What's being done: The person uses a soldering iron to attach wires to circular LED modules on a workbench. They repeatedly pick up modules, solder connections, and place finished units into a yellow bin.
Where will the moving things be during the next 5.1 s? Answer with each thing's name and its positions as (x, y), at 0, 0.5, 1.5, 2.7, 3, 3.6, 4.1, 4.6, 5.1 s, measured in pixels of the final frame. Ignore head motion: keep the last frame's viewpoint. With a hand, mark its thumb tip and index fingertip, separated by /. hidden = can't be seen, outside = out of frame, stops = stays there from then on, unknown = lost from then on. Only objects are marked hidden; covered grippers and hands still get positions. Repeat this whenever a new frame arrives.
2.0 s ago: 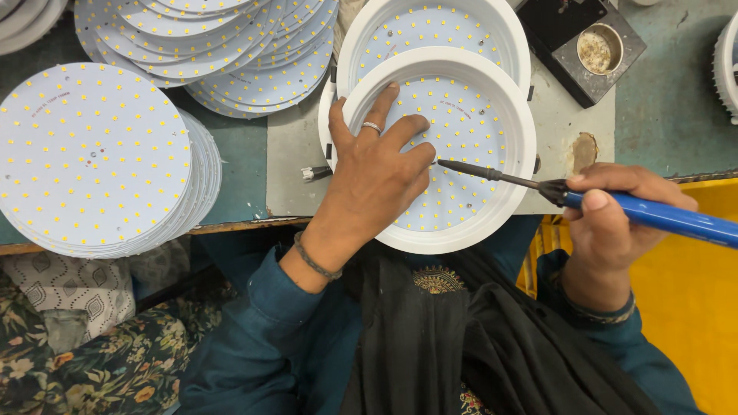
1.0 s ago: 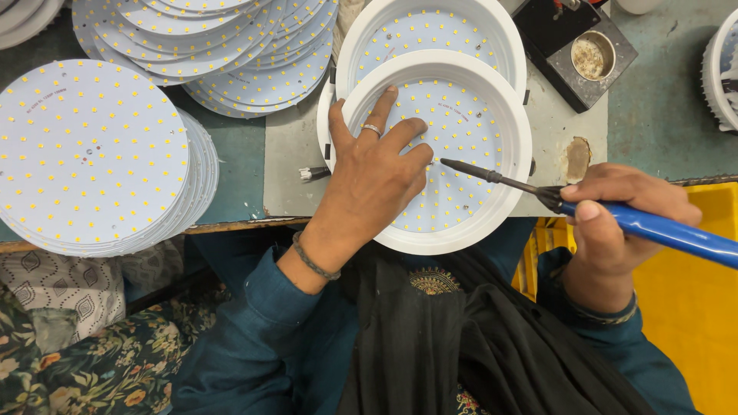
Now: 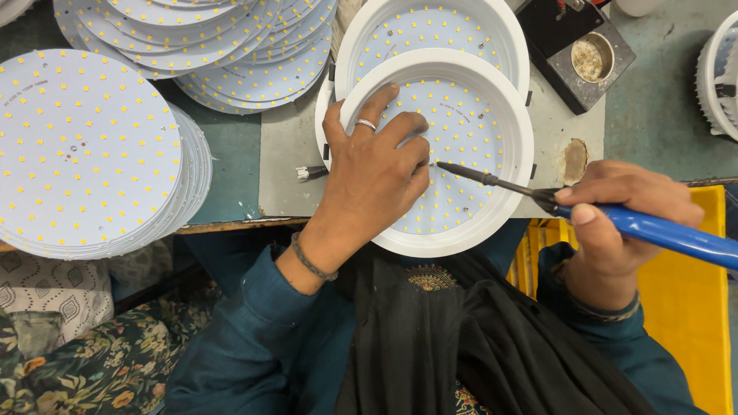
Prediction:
blue-handled soldering iron: (586, 212) (588, 208) (615, 182) (456, 130) (504, 113) (655, 143) outside outside (682, 117)
left hand: (422, 162)/(417, 161) (426, 166)/(423, 159) (427, 156)/(424, 151) (432, 159)/(429, 150) (431, 167)/(424, 162) (437, 172)/(432, 167) (438, 166)/(437, 158) (440, 170)/(439, 158) (446, 156)/(438, 148)
right hand: (580, 204)/(579, 193) (578, 201)/(576, 187) (657, 187)/(658, 163) (454, 179)/(448, 173) (469, 157)/(475, 150) (606, 176)/(644, 160) (667, 96)/(734, 44) (666, 91)/(720, 38) (556, 190)/(643, 162)

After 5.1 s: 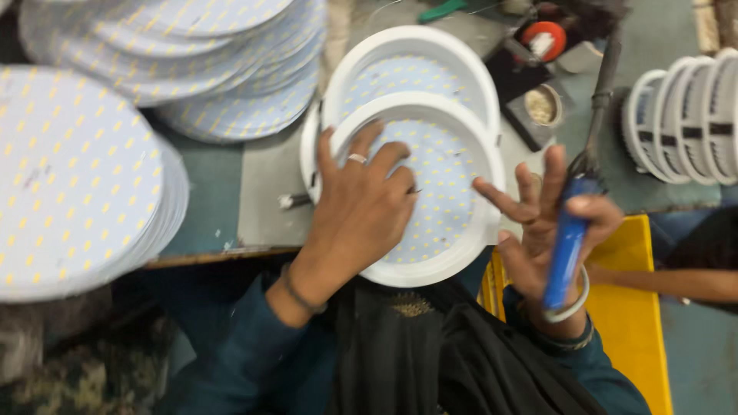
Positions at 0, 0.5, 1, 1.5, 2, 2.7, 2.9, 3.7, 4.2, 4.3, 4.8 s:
blue-handled soldering iron: (586, 173) (488, 160) (495, 159) (671, 138) (591, 104) (536, 169) (497, 164) (565, 163) (557, 220) (553, 220) (541, 221)
left hand: (410, 196)/(403, 189) (397, 191)/(390, 186) (399, 192)/(392, 188) (404, 195)/(398, 185) (407, 188)/(399, 183) (403, 180)/(398, 176) (399, 179)/(395, 176) (404, 186)/(398, 181) stops
right hand: (500, 228)/(563, 205) (450, 223)/(468, 199) (453, 219)/(473, 199) (547, 179)/(629, 167) (539, 142)/(570, 113) (463, 239)/(513, 210) (447, 233)/(476, 202) (525, 217)/(555, 199) (585, 221)/(579, 203) (567, 215)/(569, 204) (541, 215)/(533, 199)

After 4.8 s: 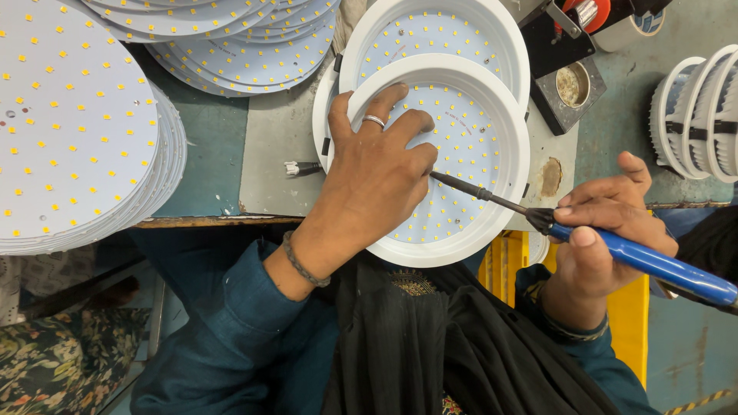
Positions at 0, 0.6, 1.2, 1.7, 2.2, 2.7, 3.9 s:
blue-handled soldering iron: (577, 234) (586, 231) (638, 310) (649, 306) (660, 302) (698, 231) (623, 117)
round white LED light housing: (430, 159) (430, 159) (505, 95) hidden hidden hidden hidden
round white LED light housing: (435, 65) (435, 65) (435, 65) (435, 65) (435, 65) (435, 65) (421, 119)
left hand: (424, 177)/(425, 165) (422, 175)/(421, 165) (386, 32)/outside outside outside (464, 12)/outside (430, 192)/(433, 169)
right hand: (579, 228)/(570, 208) (601, 227)/(597, 212) (632, 265)/(671, 220) (610, 252)/(661, 217) (614, 250)/(677, 228) (661, 286)/(703, 249) (567, 139)/(607, 120)

